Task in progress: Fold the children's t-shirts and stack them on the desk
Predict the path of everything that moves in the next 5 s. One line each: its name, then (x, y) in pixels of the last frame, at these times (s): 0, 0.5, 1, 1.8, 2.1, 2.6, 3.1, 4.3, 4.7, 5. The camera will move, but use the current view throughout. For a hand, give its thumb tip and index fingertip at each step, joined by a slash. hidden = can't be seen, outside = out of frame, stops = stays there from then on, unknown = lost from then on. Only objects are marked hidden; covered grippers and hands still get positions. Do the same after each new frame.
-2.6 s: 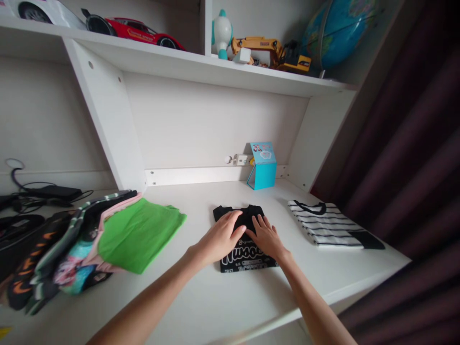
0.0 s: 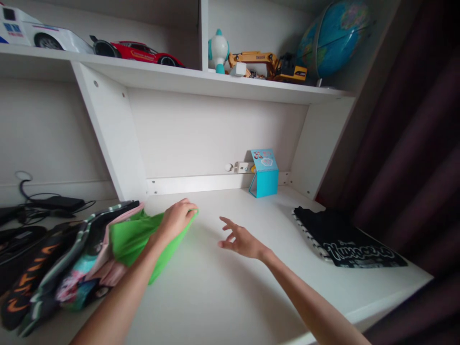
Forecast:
bright green t-shirt: (147, 239) (211, 230) (286, 184) (236, 176) (236, 263) (234, 259) (241, 260) hidden (256, 251) (261, 253)
left hand: (195, 211)/(198, 214) (235, 198)/(239, 201) (229, 170)/(219, 169) (172, 188)/(171, 182) (196, 306)/(215, 298) (221, 225)/(216, 214) (218, 216)/(211, 207) unknown
right hand: (222, 242)/(221, 221) (243, 224)/(240, 214) (357, 123)/(338, 105) (324, 167)/(322, 170) (312, 271)/(303, 262) (254, 236)/(253, 224) (259, 223)/(261, 213) unknown

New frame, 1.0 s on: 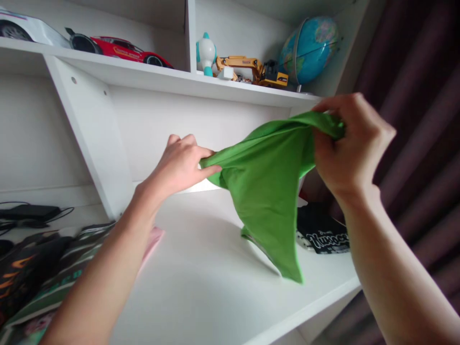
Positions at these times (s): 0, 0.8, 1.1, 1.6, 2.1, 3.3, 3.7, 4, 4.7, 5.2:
bright green t-shirt: (270, 182) (227, 177) (228, 260) (226, 257) (233, 258) hidden (247, 247) (251, 248) (251, 255) (243, 260)
left hand: (220, 172)/(210, 171) (164, 190)/(163, 185) (191, 304)/(209, 295) (212, 226)/(208, 215) (209, 217)/(202, 208) unknown
right hand: (327, 129)/(312, 114) (304, 167)/(302, 169) (297, 261)/(288, 254) (245, 234)/(243, 222) (248, 221)/(251, 211) unknown

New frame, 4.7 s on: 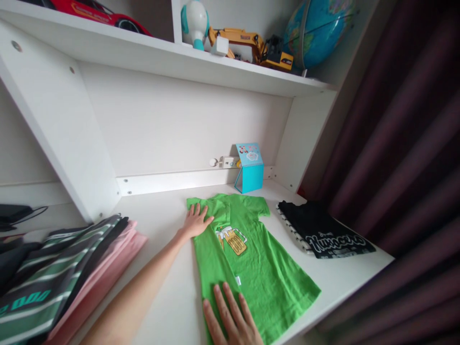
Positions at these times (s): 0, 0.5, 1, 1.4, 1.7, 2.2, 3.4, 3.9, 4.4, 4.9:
bright green t-shirt: (244, 264) (236, 269) (237, 268) (229, 276) (232, 276) (224, 277) (221, 281) (221, 288) (227, 321) (218, 258)
left hand: (212, 215)/(207, 205) (216, 224)/(219, 217) (219, 230)/(219, 216) (194, 205)/(192, 197) (200, 210)/(202, 205) (199, 215)/(197, 207) (211, 218)/(201, 204) outside/(235, 287) outside (187, 231)/(182, 231)
right hand: (206, 332)/(201, 308) (255, 215)/(255, 213) (252, 200)/(254, 200) (205, 223)/(202, 211) (251, 267)/(249, 248) (286, 327)/(259, 307) (252, 326)/(241, 286) (258, 343)/(244, 295) outside/(286, 326) (224, 215)/(226, 215)

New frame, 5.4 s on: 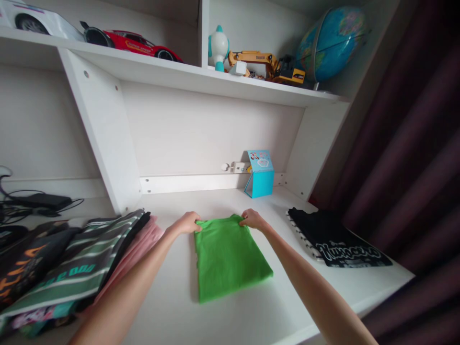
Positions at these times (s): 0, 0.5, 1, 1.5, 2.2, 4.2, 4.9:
bright green t-shirt: (229, 257) (232, 236) (235, 239) (241, 253) (243, 246) (342, 240) (331, 239)
green and gray striped t-shirt: (86, 257) (86, 257) (86, 257) (86, 257) (86, 257) (86, 257) (98, 261)
left hand: (201, 228)/(201, 225) (198, 236)/(208, 226) (248, 270)/(248, 263) (226, 242)/(222, 226) (219, 242)/(215, 240) (190, 214)/(190, 208) (124, 205)/(125, 197)
right hand: (239, 216)/(241, 215) (265, 255)/(260, 250) (260, 244)/(253, 239) (248, 257)/(241, 241) (267, 244)/(266, 242) (296, 227)/(294, 223) (134, 223)/(128, 224)

